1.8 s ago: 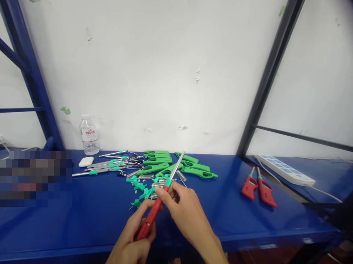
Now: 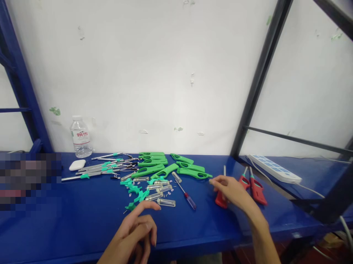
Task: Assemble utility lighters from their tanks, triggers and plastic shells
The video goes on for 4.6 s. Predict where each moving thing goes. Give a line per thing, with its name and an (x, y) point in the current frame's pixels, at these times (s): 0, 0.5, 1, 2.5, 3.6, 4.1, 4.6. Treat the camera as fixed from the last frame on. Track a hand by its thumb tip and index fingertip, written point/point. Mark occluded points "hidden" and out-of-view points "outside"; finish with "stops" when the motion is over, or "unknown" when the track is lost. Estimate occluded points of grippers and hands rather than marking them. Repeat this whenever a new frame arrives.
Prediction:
green lighter shell half: (194, 174) (194, 174) (194, 180) (178, 215) (177, 222) stops
green lighter shell half: (194, 172) (194, 172) (194, 179) (197, 171) (205, 174) (219, 162) (232, 152)
left hand: (158, 217)/(157, 207) (158, 218)/(158, 212) (158, 217)/(159, 213) (163, 223)/(165, 207) unknown
right hand: (211, 182)/(213, 185) (208, 178)/(207, 177) (203, 183)/(203, 185) (208, 170)/(206, 176) (211, 167)/(216, 184) (228, 159)/(227, 173) (227, 160)/(226, 158)

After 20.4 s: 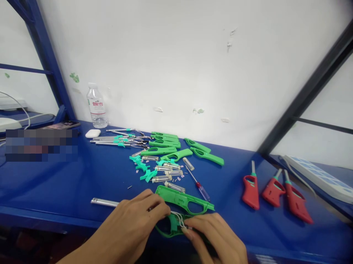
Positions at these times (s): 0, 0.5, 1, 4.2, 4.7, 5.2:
left hand: (148, 214)/(167, 220) (149, 214)/(167, 219) (160, 221)/(169, 225) (158, 213)/(164, 225) (154, 216)/(165, 225) (158, 218)/(170, 219)

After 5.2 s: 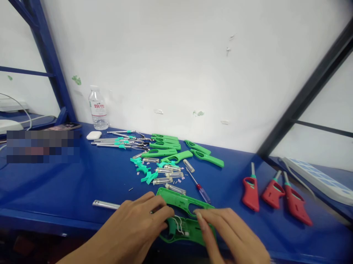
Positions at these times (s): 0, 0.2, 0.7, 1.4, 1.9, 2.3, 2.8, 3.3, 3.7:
green lighter shell half: (185, 230) (187, 230) (181, 226) (172, 226) (179, 226) stops
metal nozzle tube with wires: (111, 206) (111, 205) (106, 203) (103, 202) stops
teal plastic trigger: (172, 226) (171, 224) (167, 221) stops
left hand: (159, 220)/(171, 221) (157, 216)/(171, 217) (155, 210)/(164, 217) (150, 207)/(158, 214) (150, 210)/(163, 216) (149, 210)/(167, 219) (152, 208)/(172, 215) (155, 210)/(172, 216) (154, 211)/(169, 214)
right hand: (202, 214)/(196, 211) (198, 196)/(193, 193) (188, 208)/(175, 210) (179, 206)/(176, 220) (176, 203)/(172, 212) (172, 200)/(174, 210) (174, 189)/(166, 199) (171, 181)/(162, 186) (169, 188)/(162, 189)

